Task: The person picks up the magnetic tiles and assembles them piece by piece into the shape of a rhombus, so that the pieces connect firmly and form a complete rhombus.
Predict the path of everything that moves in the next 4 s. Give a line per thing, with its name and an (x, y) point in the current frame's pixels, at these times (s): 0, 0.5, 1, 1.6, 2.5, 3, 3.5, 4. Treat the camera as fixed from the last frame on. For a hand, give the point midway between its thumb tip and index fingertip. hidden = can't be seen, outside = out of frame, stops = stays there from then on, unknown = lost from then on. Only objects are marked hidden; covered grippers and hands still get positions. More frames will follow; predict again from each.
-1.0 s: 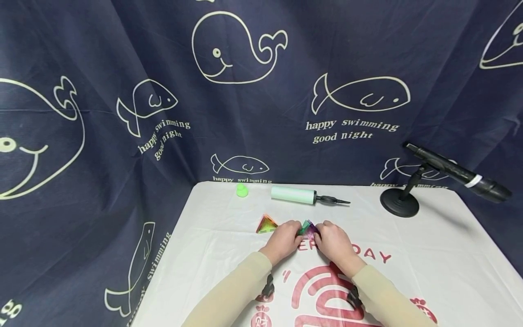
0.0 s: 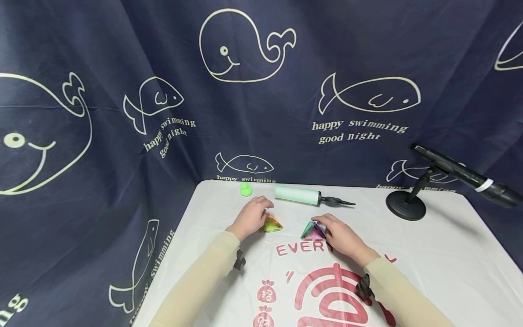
red and green magnetic tile pyramid: (271, 223) (271, 224) (273, 225) (273, 227) (286, 229) (293, 230) stops
purple and teal magnetic tile pyramid: (313, 231) (313, 231) (319, 230) (324, 232) (313, 231) (310, 232) (310, 231) (306, 231)
left hand: (275, 211) (271, 218) (272, 222) (272, 226) (287, 228) (293, 229) stops
right hand: (324, 225) (322, 226) (332, 229) (334, 233) (321, 231) (317, 231) (317, 231) (313, 229)

